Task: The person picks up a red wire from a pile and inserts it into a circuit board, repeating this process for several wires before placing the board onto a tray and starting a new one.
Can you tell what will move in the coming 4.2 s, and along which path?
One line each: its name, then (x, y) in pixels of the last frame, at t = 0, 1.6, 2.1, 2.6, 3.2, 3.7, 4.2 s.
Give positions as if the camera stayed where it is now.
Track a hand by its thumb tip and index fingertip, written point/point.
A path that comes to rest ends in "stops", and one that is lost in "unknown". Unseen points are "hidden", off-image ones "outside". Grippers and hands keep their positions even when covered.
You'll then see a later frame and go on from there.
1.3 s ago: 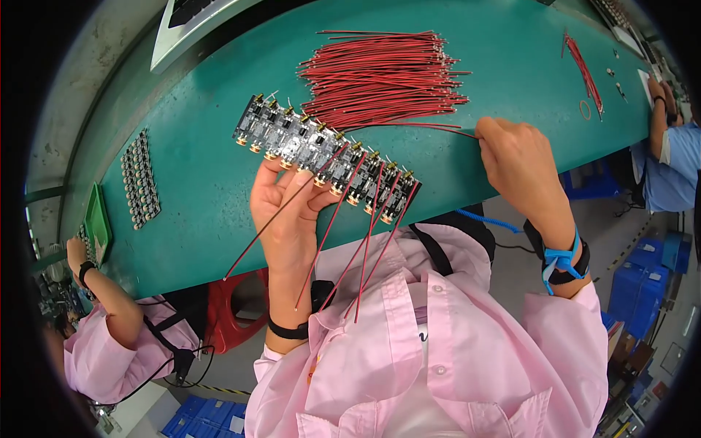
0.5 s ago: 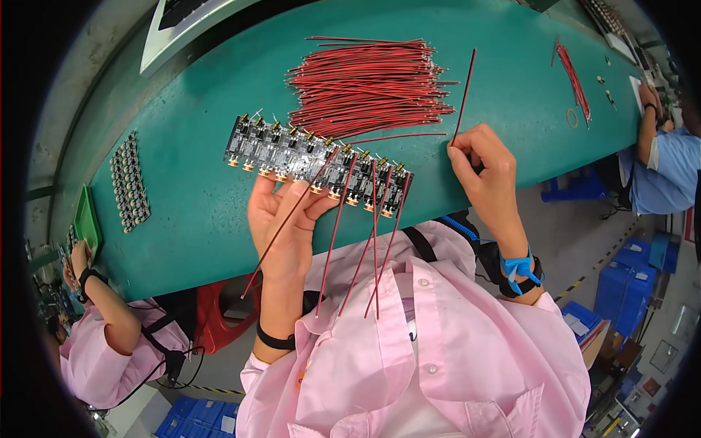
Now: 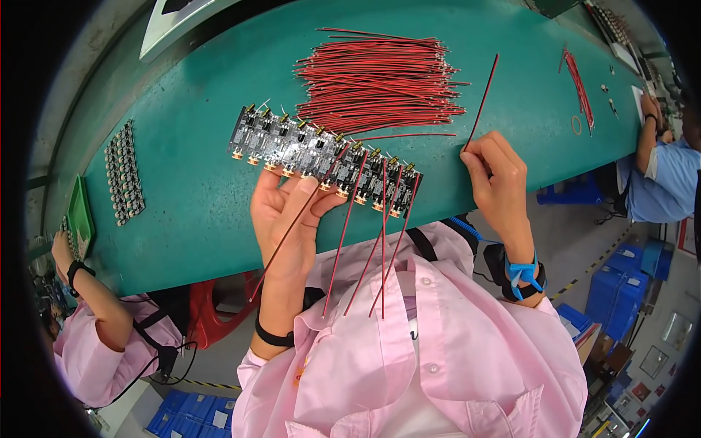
long black circuit board panel: (324, 161) (358, 165) (358, 166) (357, 165) (357, 166) hidden hidden
red wire: (483, 101) (420, 55) (422, 53) (424, 51) (413, 54) (435, 63) (446, 67)
left hand: (310, 180)/(299, 158) (367, 196)/(352, 157) stops
right hand: (471, 153)/(475, 156) (395, 139)/(408, 144) unknown

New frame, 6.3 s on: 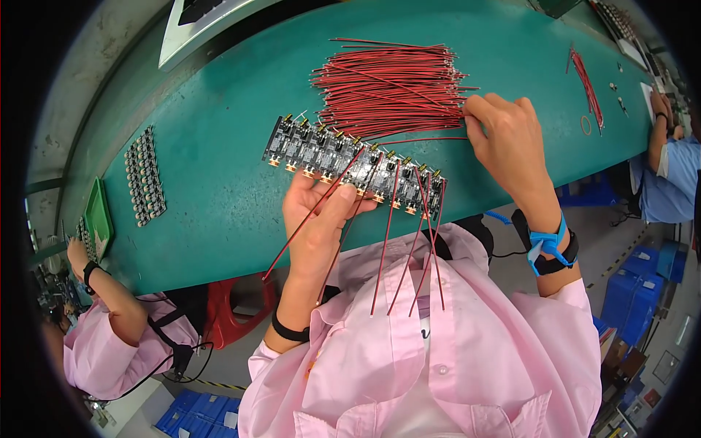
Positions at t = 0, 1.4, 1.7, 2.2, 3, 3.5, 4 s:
long black circuit board panel: (355, 165) (369, 171) (371, 171) (372, 169) stops
red wire: (312, 212) (356, 235) (360, 233) (368, 242) (387, 240) (394, 247) (401, 255)
red wire: hidden (413, 62) (410, 61) (392, 65) (424, 59) (420, 67) hidden
left hand: (349, 188)/(340, 161) (383, 199)/(371, 166) (384, 198)/(371, 166) stops
right hand: (484, 116)/(482, 115) (392, 139)/(400, 141) (392, 140)/(400, 138) (395, 141)/(403, 138) (398, 138)/(405, 137) (392, 136)/(404, 141) unknown

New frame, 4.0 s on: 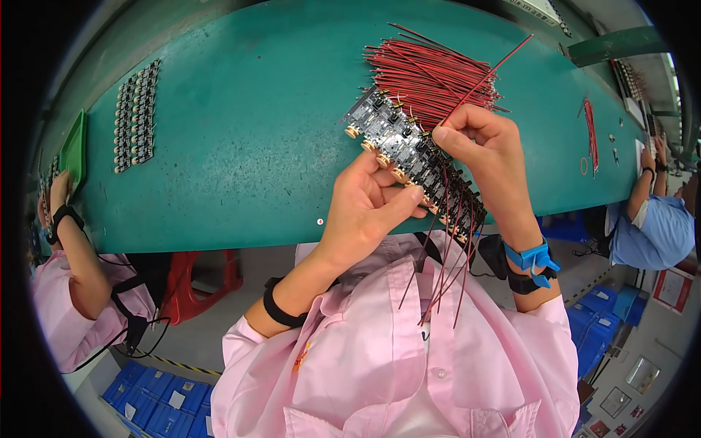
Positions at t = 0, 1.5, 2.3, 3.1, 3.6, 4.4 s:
red wire: (424, 250) (382, 250) (393, 245) (404, 245) (410, 248) (350, 213)
red wire: hidden (477, 68) (469, 71) (496, 89) (443, 126) (347, 199)
left hand: (419, 187)/(412, 157) (407, 187)/(402, 159) (410, 188)/(404, 154) (415, 188)/(410, 155) (416, 188)/(409, 163) (392, 181)/(388, 156)

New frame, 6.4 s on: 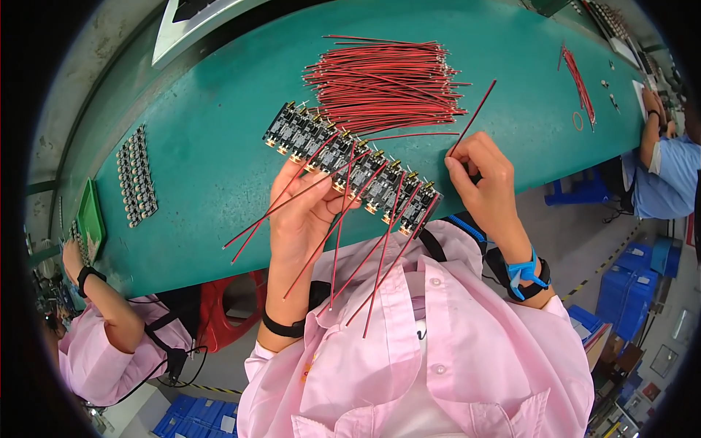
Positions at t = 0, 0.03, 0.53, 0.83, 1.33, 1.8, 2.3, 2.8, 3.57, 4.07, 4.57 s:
long black circuit board panel: (350, 168) (351, 168) (351, 166) (355, 163) (352, 164) (354, 163) (353, 162) (372, 160) stops
red wire: (296, 198) (297, 198) (296, 198) (314, 212) (313, 218) (326, 221) (327, 222) (341, 233) hidden hidden (363, 253)
red wire: (282, 195) (282, 195) (282, 195) (300, 204) (303, 208) (314, 210) (314, 211) (335, 212) (357, 215) stops
red wire: (473, 117) (473, 116) (504, 107) (486, 106) (477, 107) (481, 105) (467, 105) (451, 44) (396, 48) stops
left hand: (323, 177)/(322, 156) (323, 178)/(321, 157) (325, 176)/(324, 156) (337, 178)/(332, 153) (341, 179)/(336, 151) (346, 178)/(342, 150) (348, 181)/(344, 149) (368, 181)/(364, 148) (382, 185)/(375, 156) unknown
right hand: (455, 160)/(460, 160) (456, 160)/(461, 160) (466, 154)/(461, 153) (455, 150)/(452, 147) (453, 153)/(454, 151) (452, 148)/(453, 147) (452, 153)/(455, 152) (429, 120)/(439, 126) (381, 115)/(397, 116) unknown

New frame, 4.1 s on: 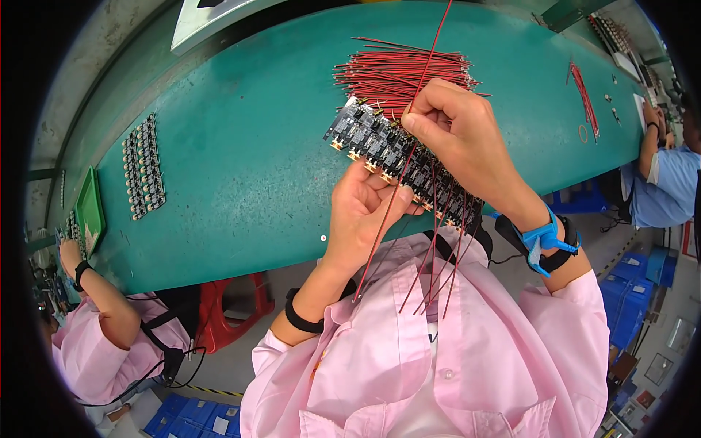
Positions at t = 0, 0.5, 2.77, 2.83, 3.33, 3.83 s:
red wire: hidden (387, 252) (403, 241) (403, 241) (406, 242) hidden

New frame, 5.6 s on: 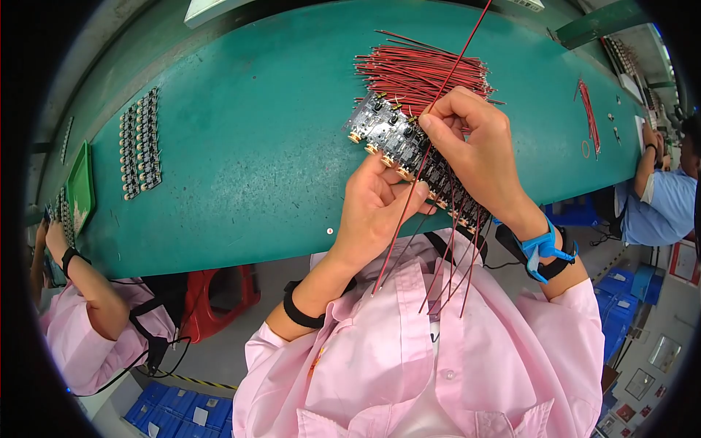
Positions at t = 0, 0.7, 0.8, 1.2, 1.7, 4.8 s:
long black circuit board panel: (421, 161) (418, 165) (414, 166) (410, 167) (390, 161) (425, 168)
red wire: (412, 239) (404, 228) (403, 226) (360, 215) (328, 205) hidden
red wire: (403, 216) (397, 221) (387, 218) (359, 207) (328, 197) (403, 229)
red wire: (460, 56) (413, 157) (395, 211) (352, 203) (320, 188) (405, 228)
left hand: (425, 183)/(419, 158) (424, 180)/(417, 159) (422, 179)/(415, 160) (397, 182)/(390, 161) (371, 177)/(364, 150) (430, 192)/(423, 166)
right hand: (428, 119)/(437, 121) (430, 139)/(420, 131) (430, 146)/(416, 136) (467, 102)/(470, 94) (491, 101)/(495, 99) unknown

